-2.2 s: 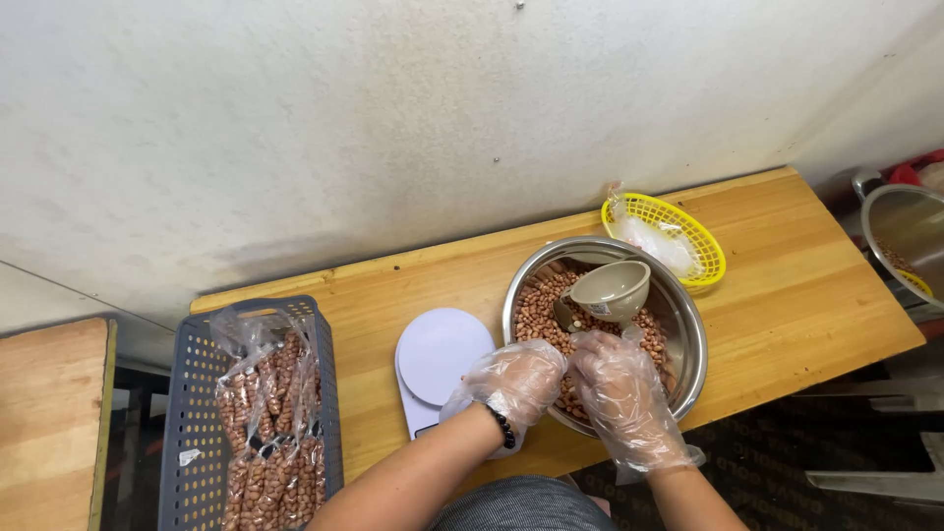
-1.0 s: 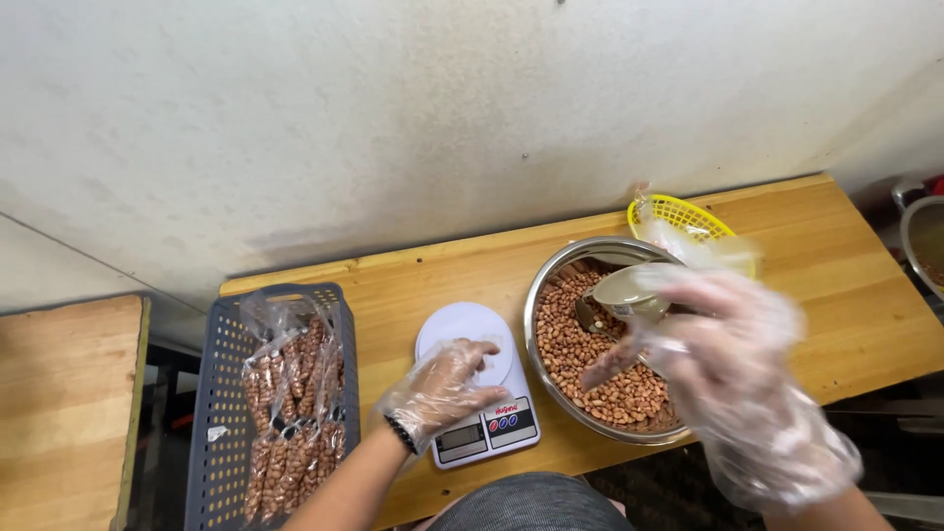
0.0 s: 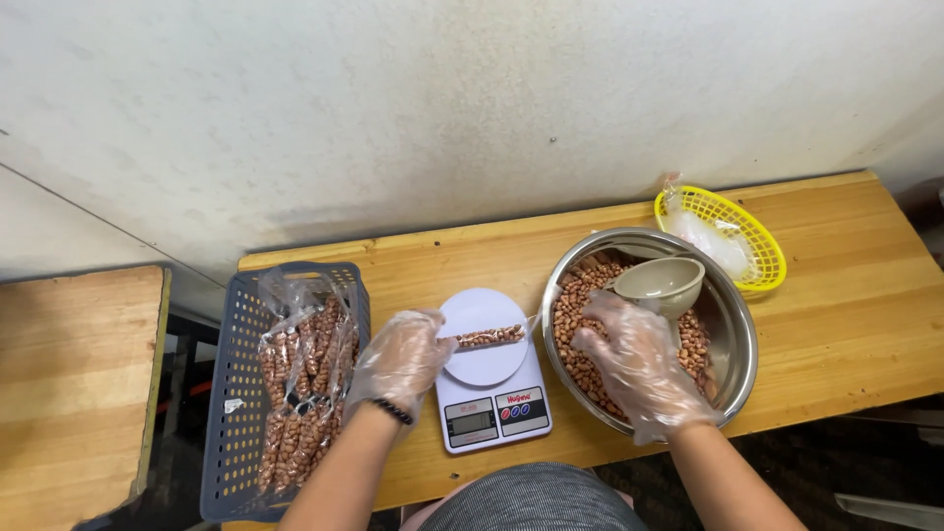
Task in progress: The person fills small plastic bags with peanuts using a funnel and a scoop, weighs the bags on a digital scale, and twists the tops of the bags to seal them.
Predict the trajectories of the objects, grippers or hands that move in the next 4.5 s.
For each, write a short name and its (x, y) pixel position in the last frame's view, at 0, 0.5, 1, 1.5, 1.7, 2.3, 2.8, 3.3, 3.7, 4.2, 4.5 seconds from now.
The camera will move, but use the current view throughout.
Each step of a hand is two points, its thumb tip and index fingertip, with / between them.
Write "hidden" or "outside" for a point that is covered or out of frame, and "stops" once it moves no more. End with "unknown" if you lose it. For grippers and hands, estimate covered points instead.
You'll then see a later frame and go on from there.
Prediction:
narrow clear plastic bag of peanuts: (488, 338) (480, 338) (480, 338) (480, 338) (480, 338) (470, 327) (543, 337) (592, 344) (592, 351) hidden hidden
left hand: (449, 350)/(441, 335) (407, 341)/(401, 329) (407, 347)/(402, 337) (379, 345)/(380, 389) (369, 352)/(366, 405) (388, 353)/(379, 327) (554, 357)/(550, 355) (590, 359)/(594, 369) (572, 350)/(559, 366) (588, 362)/(581, 378) (587, 390)/(591, 376)
right hand: (578, 324)/(584, 316) (630, 357)/(629, 348) (623, 355)/(619, 343) (557, 292)/(549, 296) (511, 289)/(517, 284) (495, 278)/(488, 248) (568, 291)/(560, 258) (650, 298)/(652, 277) (673, 336)/(667, 309) (628, 358)/(617, 343) (615, 364)/(609, 354)

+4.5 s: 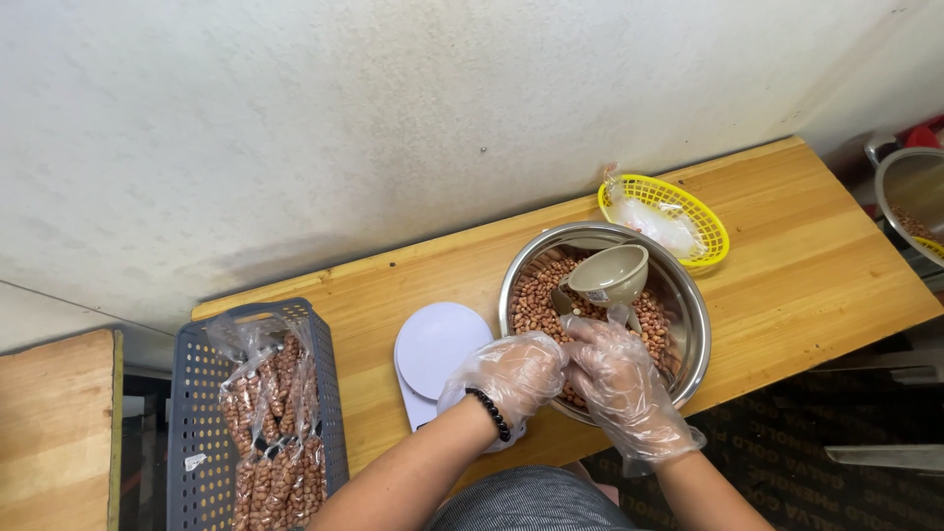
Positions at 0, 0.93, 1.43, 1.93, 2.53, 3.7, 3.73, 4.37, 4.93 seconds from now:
narrow clear plastic bag of peanuts: hidden (543, 359) (571, 346) (507, 365) (433, 362) (441, 359) (445, 359) (522, 352) (553, 339)
left hand: (547, 391)/(551, 376) (546, 365)/(535, 386) (508, 381)/(496, 369) (500, 374)/(496, 399) (385, 367)/(373, 361) (450, 374)/(435, 334) (461, 375)/(446, 333) (519, 367)/(523, 371) (545, 339)/(532, 363)
right hand: (568, 361)/(561, 352) (617, 334)/(605, 343) (633, 348)/(602, 334) (584, 303)/(579, 321) (569, 327)/(556, 312) (498, 334)/(492, 331) (496, 335)/(488, 332) (591, 333)/(579, 326) (587, 343)/(579, 308)

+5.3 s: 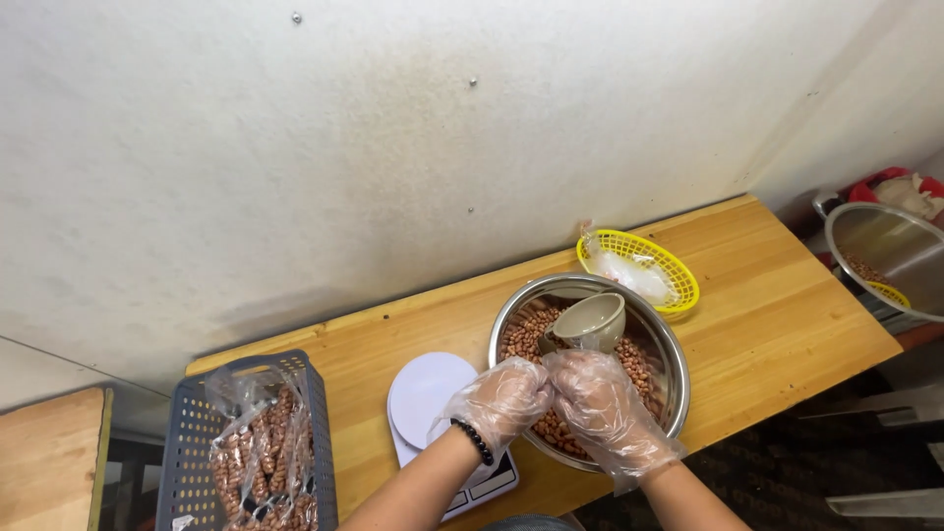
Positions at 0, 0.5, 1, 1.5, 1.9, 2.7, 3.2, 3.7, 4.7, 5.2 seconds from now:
narrow clear plastic bag of peanuts: (532, 382) (521, 387) (473, 394) (429, 404) (421, 399) (421, 399) (417, 400) (488, 419) (520, 400) (534, 399)
left hand: (547, 386)/(536, 407) (516, 386)/(509, 411) (464, 401)/(456, 426) (405, 416)/(400, 409) (360, 400)/(355, 385) (373, 400)/(367, 386) (439, 436)/(410, 378) (490, 452)/(508, 426) (524, 411)/(523, 424) (513, 406)/(501, 419)
right hand: (557, 386)/(543, 367) (575, 373)/(563, 369) (605, 377)/(595, 360) (556, 394)/(539, 373) (584, 375)/(586, 346) (516, 393)/(530, 351) (421, 378)/(415, 384) (496, 338)/(494, 341) (593, 344)/(596, 346) (558, 386)/(540, 364)

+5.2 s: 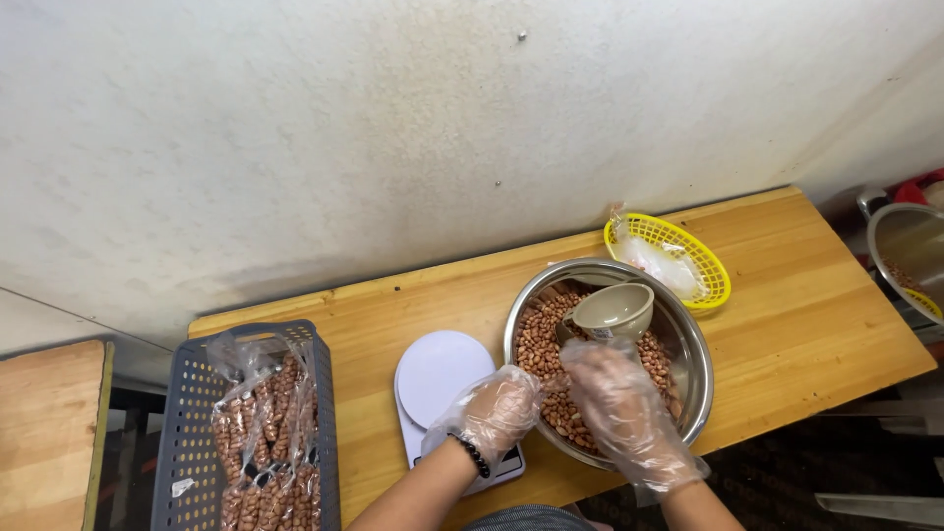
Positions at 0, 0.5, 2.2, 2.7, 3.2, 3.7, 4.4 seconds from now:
narrow clear plastic bag of peanuts: (547, 388) hidden (525, 383) (479, 377) (442, 392) (429, 395) (429, 395)
left hand: (522, 390)/(508, 403) (529, 399)/(524, 420) (468, 388)/(467, 371) (466, 390)/(463, 401) (405, 391)/(405, 371) (374, 389)/(369, 372) (390, 392)/(384, 369)
right hand: (579, 383)/(562, 358) (548, 397)/(537, 385) (591, 368)/(579, 366) (595, 356)/(589, 354) (573, 384)/(560, 341) (580, 383)/(574, 347) (549, 386)/(554, 340)

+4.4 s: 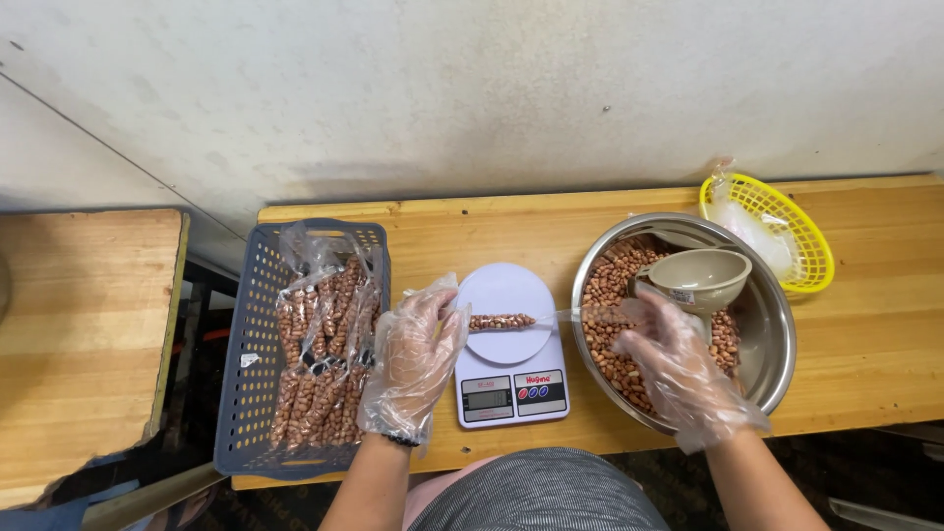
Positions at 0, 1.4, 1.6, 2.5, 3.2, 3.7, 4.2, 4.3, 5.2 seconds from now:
narrow clear plastic bag of peanuts: (501, 322) (602, 325) (594, 326) (610, 346) hidden hidden hidden hidden (534, 320)
left hand: (460, 311)/(458, 287) (601, 337)/(608, 351) (596, 332)/(603, 350) (603, 373)/(599, 375) (606, 363)/(618, 367) (636, 362)/(616, 383) (632, 366)/(614, 380) (618, 367)/(593, 366) (519, 324)/(514, 327)
right hand: (621, 337)/(632, 291) (724, 306)/(716, 292) (700, 328)/(687, 315) (630, 343)/(609, 339) (628, 357)/(603, 349) (658, 365)/(629, 359) (625, 357)/(615, 357) (633, 357)/(626, 358) (664, 323)/(651, 324)

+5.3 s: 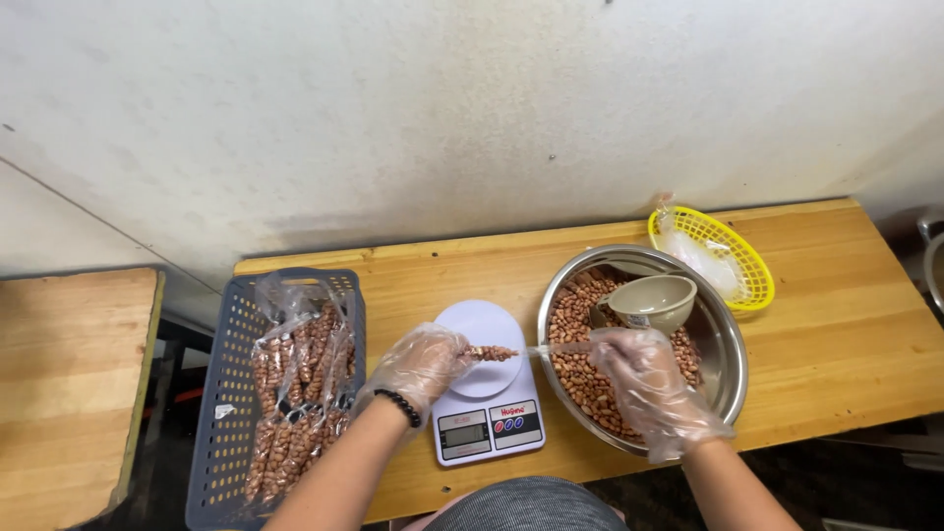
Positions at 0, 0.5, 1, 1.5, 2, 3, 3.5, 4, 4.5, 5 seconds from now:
narrow clear plastic bag of peanuts: (491, 354) (462, 355) (462, 355) (462, 355) (464, 358) (540, 393) (522, 427) (526, 387) (562, 352) (588, 348)
left hand: (469, 362)/(466, 363) (417, 344)/(416, 327) (432, 357)/(428, 336) (425, 357)/(423, 335) (429, 347)/(426, 323) (560, 403)/(572, 393) (538, 391)/(567, 391) (532, 398)/(553, 389) (559, 351)/(556, 371) (589, 354)/(589, 371)
right hand: (603, 351)/(588, 353) (608, 359)/(609, 326) (581, 372)/(577, 330) (584, 369)/(601, 312) (527, 334)/(523, 322) (601, 315)/(590, 269) (595, 296)/(590, 293) (620, 325)/(618, 329) (650, 345)/(641, 342) (601, 357)/(592, 341)

